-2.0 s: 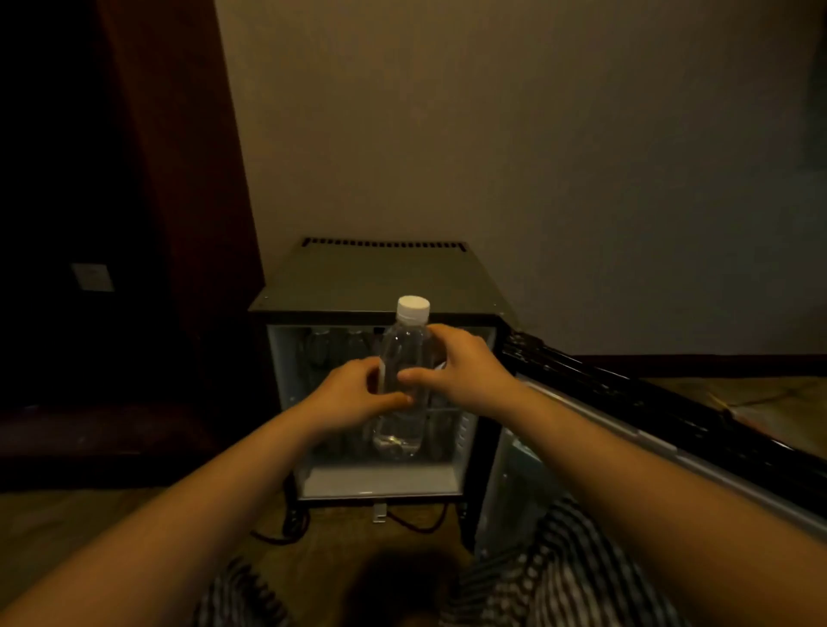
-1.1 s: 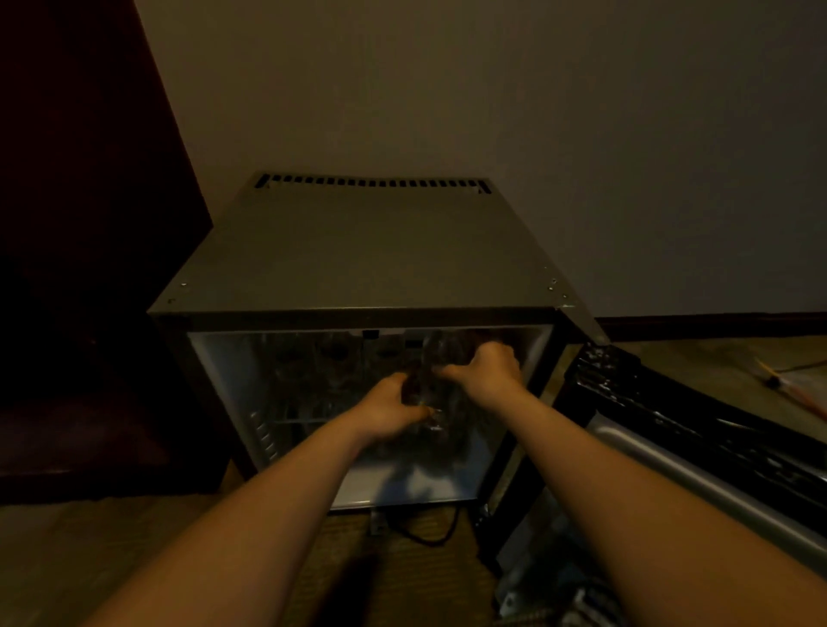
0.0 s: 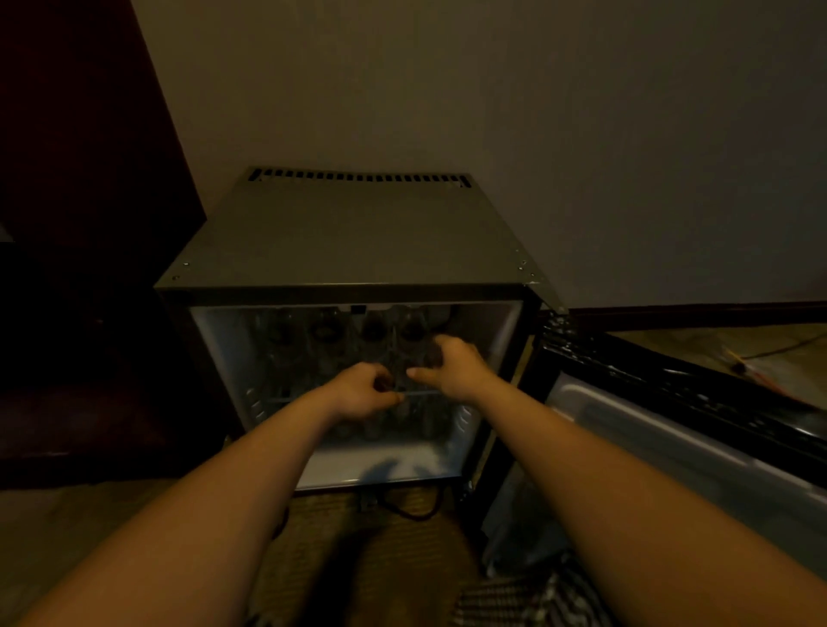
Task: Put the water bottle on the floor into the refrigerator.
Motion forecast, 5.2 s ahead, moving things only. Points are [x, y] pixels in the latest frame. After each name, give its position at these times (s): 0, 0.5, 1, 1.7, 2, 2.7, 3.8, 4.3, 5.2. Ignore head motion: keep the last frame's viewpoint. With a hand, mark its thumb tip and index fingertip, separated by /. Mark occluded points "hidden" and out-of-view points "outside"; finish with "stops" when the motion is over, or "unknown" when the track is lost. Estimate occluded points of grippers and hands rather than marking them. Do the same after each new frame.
clear water bottle with white cap: hidden hidden outside outside outside outside outside [498, 415] [442, 360]
left hand: [399, 397]/[392, 386] [445, 427]/[438, 413] outside outside outside outside outside [522, 467]/[514, 426] [423, 398]/[430, 371]
right hand: [407, 373]/[418, 349] [493, 413]/[486, 392] outside outside outside outside outside [489, 402]/[503, 338] [434, 344]/[449, 338]

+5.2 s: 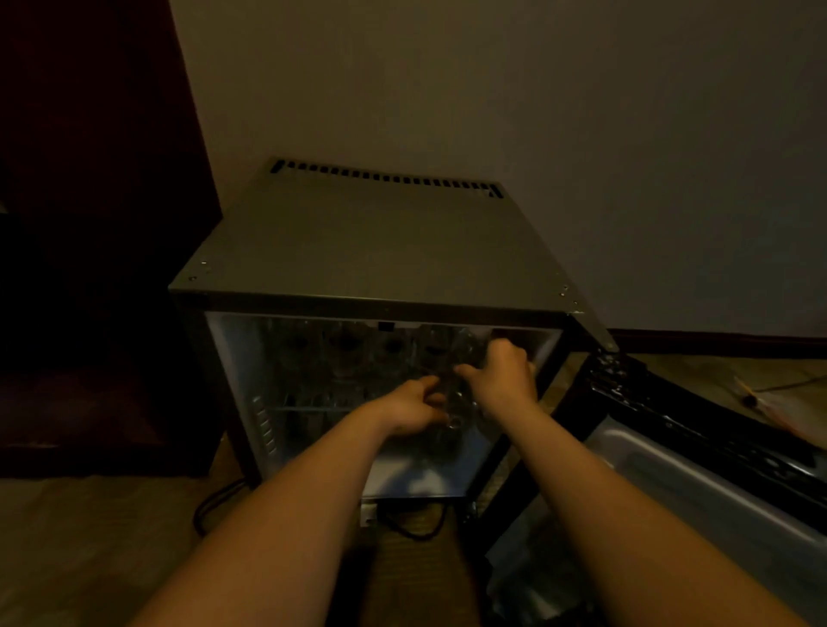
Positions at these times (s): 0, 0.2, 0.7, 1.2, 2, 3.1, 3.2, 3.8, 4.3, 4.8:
clear water bottle with white cap: [465, 381] [466, 373] [469, 369] [479, 360] stops
left hand: [443, 421]/[449, 391] [451, 413]/[459, 388] [454, 402]/[451, 389] [451, 412]/[442, 402] outside outside outside outside unknown
right hand: [459, 364]/[474, 358] [479, 360]/[487, 355] [487, 351]/[491, 345] [471, 377]/[483, 368] outside outside outside outside unknown

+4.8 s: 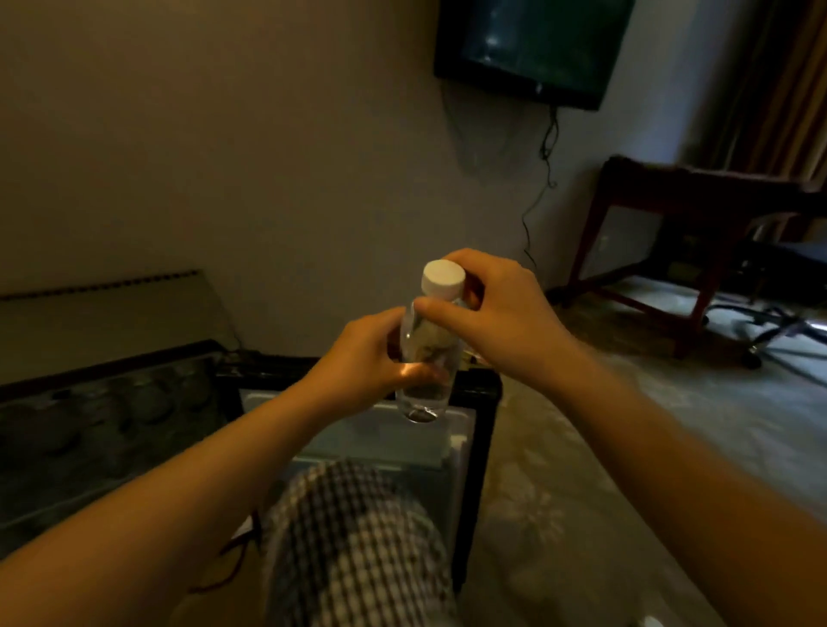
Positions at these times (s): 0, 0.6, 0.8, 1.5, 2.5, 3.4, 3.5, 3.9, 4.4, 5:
clear water bottle with white cap: [432, 344] [266, 415] [262, 450] [286, 536] [286, 542] [297, 537] stops
left hand: [445, 371]/[446, 326] [288, 433]/[283, 399] [284, 469]/[281, 438] [287, 541]/[287, 521] [283, 555]/[284, 536] [444, 426]/[445, 414] [505, 434]/[503, 422] [700, 604]/[681, 585] outside outside
right hand: [412, 300]/[425, 280] [253, 372]/[273, 364] [251, 414]/[270, 403] [281, 523]/[291, 501] [284, 529]/[292, 516] [461, 423]/[453, 410] [514, 429]/[504, 413] [708, 584]/[688, 557] outside outside

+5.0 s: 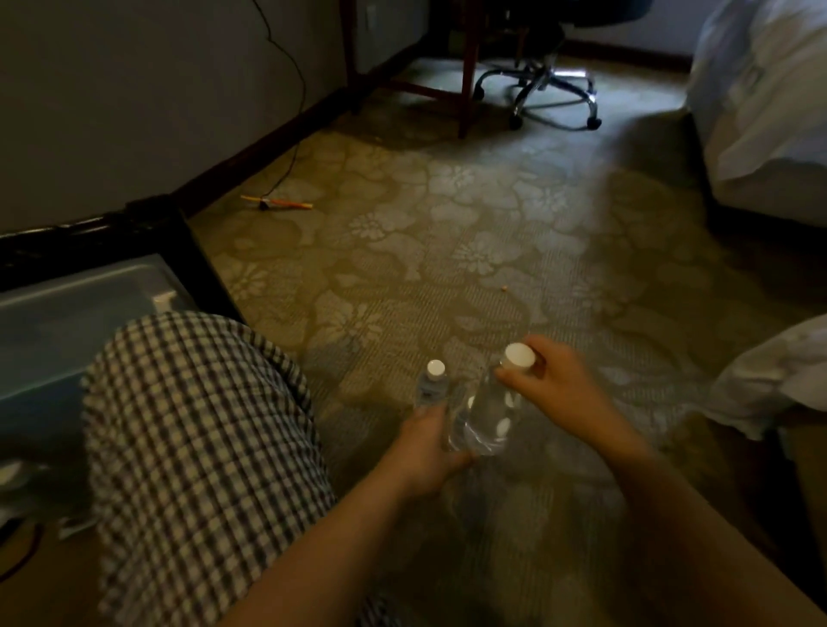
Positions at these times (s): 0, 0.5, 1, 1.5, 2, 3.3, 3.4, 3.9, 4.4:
clear water bottle with white cap: [495, 401] [237, 137] outside outside [22, 495] [66, 471] stops
left hand: [484, 447]/[468, 396] [354, 228]/[321, 141] outside outside [51, 509]/[41, 488] [63, 474]/[79, 461] [66, 458]/[83, 448] [124, 306]/[140, 275] [414, 347]/[413, 341]
right hand: [494, 372]/[506, 367] [259, 107]/[259, 69] outside outside [7, 483]/[11, 451] [48, 442]/[64, 420] [41, 427]/[56, 400] [183, 281]/[180, 260] [461, 357]/[460, 341]

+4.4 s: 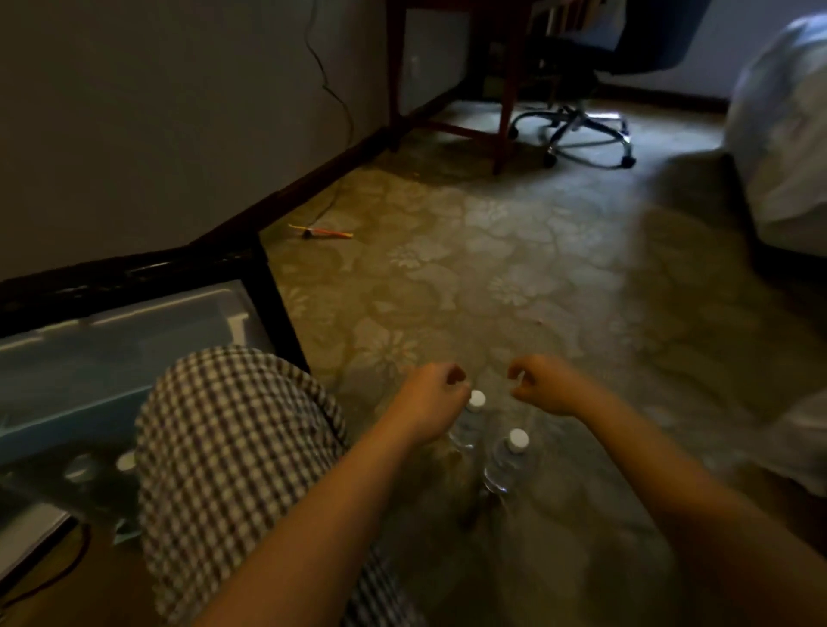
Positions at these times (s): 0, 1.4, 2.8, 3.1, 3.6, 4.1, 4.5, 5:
clear water bottle with white cap and label: [507, 462] [521, 387] [134, 439] [163, 460] [197, 469] stops
left hand: [470, 379]/[467, 373] [548, 418]/[522, 379] [146, 459]/[135, 433] [170, 476]/[168, 455] [200, 501]/[199, 467] [185, 473]/[187, 462] [166, 439]/[173, 438] [228, 325]/[244, 317]
right hand: [510, 391]/[507, 374] [504, 321]/[519, 334] [62, 415]/[110, 386] [114, 451]/[147, 417] [172, 466]/[183, 447] [184, 457]/[205, 430] [202, 423]/[211, 402] [283, 313]/[277, 294]

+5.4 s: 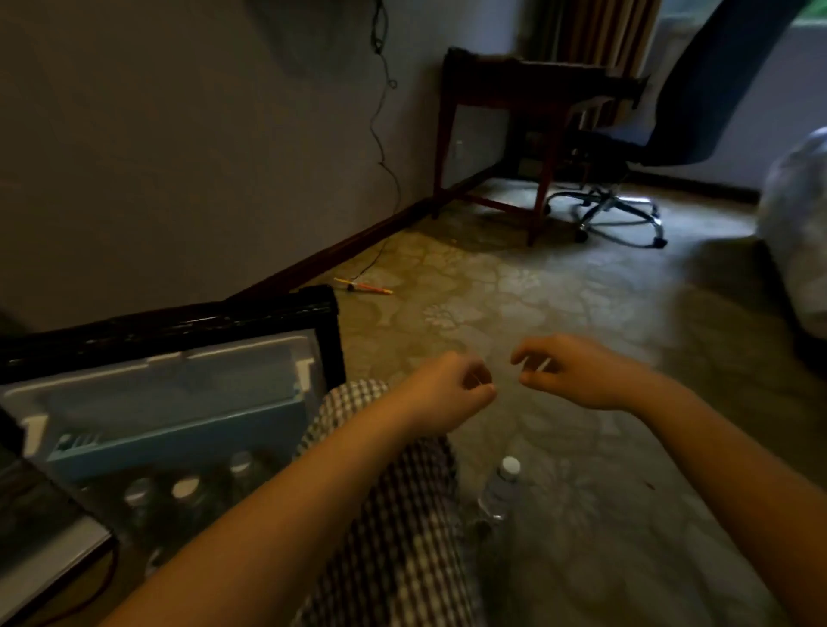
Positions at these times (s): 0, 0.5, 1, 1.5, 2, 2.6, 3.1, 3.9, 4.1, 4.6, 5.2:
clear water bottle with white cap and label: [499, 489] [499, 489] [499, 487] [538, 433] [509, 359] [238, 302] [207, 434] [279, 465] [280, 470] [291, 481] [263, 489]
left hand: [497, 383]/[493, 380] [497, 464]/[483, 468] [500, 499]/[482, 486] [552, 462]/[536, 431] [527, 389]/[507, 354] [286, 322]/[259, 295] [241, 448]/[236, 426] [273, 474]/[280, 458] [278, 484]/[280, 463] [290, 500]/[284, 478] [197, 503]/[205, 505]
right hand: [517, 376]/[504, 363] [542, 460]/[536, 449] [504, 478]/[506, 460] [536, 393]/[544, 397] [511, 297]/[509, 295] [199, 209]/[230, 207] [176, 386]/[203, 376] [275, 449]/[287, 426] [282, 458]/[292, 443] [289, 470]/[298, 453] [243, 476]/[254, 461]

